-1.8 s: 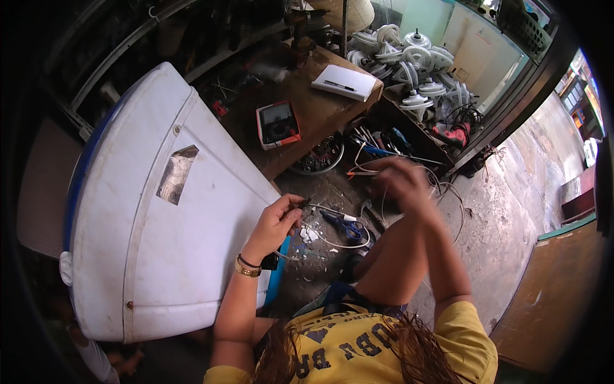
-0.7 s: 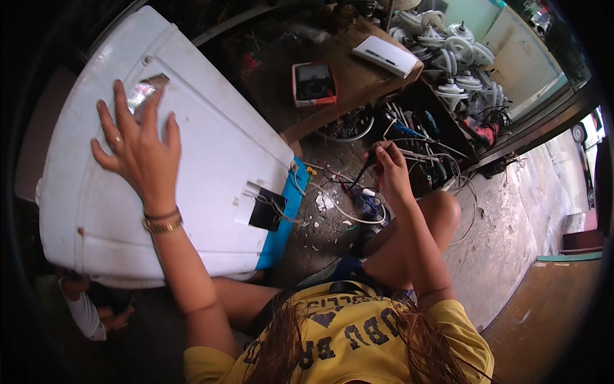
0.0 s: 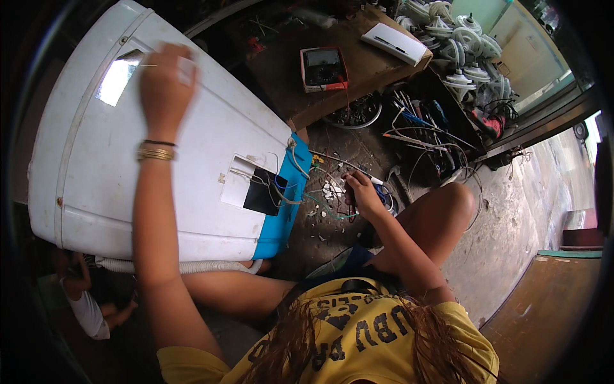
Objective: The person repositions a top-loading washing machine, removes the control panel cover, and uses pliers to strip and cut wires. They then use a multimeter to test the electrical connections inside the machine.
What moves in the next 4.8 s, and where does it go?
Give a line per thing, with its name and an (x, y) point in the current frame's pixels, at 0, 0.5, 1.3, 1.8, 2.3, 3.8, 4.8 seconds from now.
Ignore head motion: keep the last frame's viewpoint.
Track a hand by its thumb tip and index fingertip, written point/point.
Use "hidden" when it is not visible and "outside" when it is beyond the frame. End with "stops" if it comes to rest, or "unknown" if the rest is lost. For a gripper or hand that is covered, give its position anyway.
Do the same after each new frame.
black multimeter probe: (347, 192) (353, 161) (306, 151) (298, 138) (289, 126) stops
red multimeter probe: (352, 202) (355, 166) (317, 154) (351, 146) (334, 235) (322, 232) (333, 204)
left hand: (191, 70)/(185, 63) (291, 161)/(291, 159) (303, 156)/(302, 154) (286, 137)/(284, 145) (274, 126)/(274, 134) stops
right hand: (348, 175)/(345, 178) (353, 160)/(352, 155) (317, 158)/(312, 149) (349, 140)/(346, 131) (331, 247)/(331, 233) (313, 241)/(314, 237) (328, 208)/(333, 198)

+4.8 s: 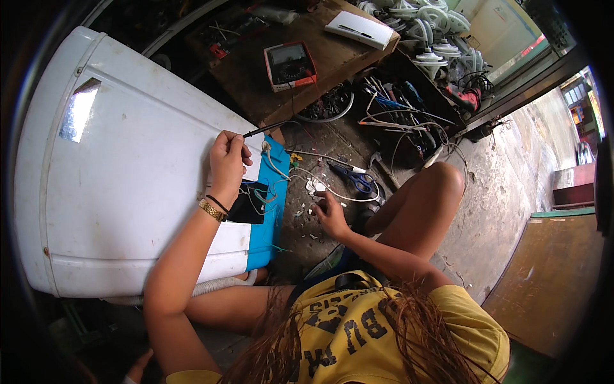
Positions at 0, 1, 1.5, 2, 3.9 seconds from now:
white washing machine with blue base: (138, 175) (138, 175) (138, 175) (138, 175) (145, 193)
black multimeter probe: (259, 131) (260, 130) (273, 140) (324, 90) hidden
red multimeter probe: (318, 202) (320, 199) (322, 121) (328, 84) hidden
left hand: (240, 136)/(242, 143) (242, 136)/(244, 143) (256, 139)/(255, 147) (273, 164)/(273, 167) unknown
right hand: (313, 206)/(317, 196) (318, 200)/(318, 198) (313, 130)/(316, 110) (330, 86)/(320, 83) (240, 255)/(230, 230)

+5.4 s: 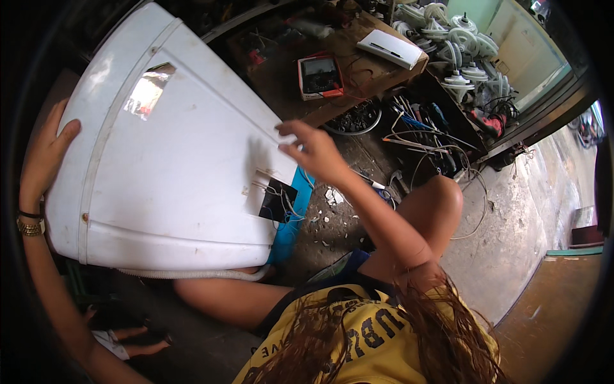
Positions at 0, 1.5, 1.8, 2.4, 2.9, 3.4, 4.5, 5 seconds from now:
white washing machine with blue base: (173, 158) (186, 161) (182, 165) (172, 159) stops
left hand: (76, 121)/(70, 104) (77, 118)/(75, 87) (71, 115)/(68, 93) (210, 128)/(218, 118) (274, 209)/(272, 193) (288, 203)/(288, 195) (273, 202)/(279, 193) (288, 201)/(287, 200)
right hand: (281, 151)/(279, 137) (298, 198)/(299, 201) (317, 198)/(314, 201) (282, 197)/(276, 201) (302, 206)/(296, 204) (282, 203)/(281, 196) (302, 196)/(302, 194) (291, 209)/(295, 207)

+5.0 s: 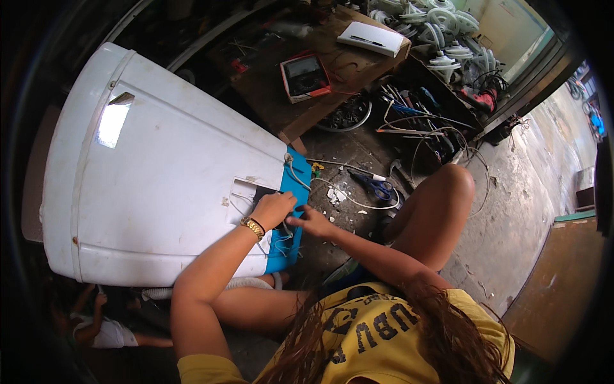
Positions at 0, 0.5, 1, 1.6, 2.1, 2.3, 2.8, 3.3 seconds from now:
blue-handled scissors: (372, 186) (372, 186) (372, 186) (339, 204) (321, 214) (322, 215) (340, 210) (316, 210)
bundle of washing machine wires: (290, 216) (287, 212) (295, 193) (298, 186) (297, 190) stops
left hand: (289, 206)/(287, 204) (289, 198)/(290, 198) (296, 193)/(294, 195) stops
right hand: (293, 213)/(297, 211) (284, 217)/(290, 218) (376, 190)/(378, 183) (337, 225)/(339, 208) (317, 229)/(326, 219) (320, 228)/(327, 219) (331, 220)/(335, 221) (321, 227)/(329, 211)

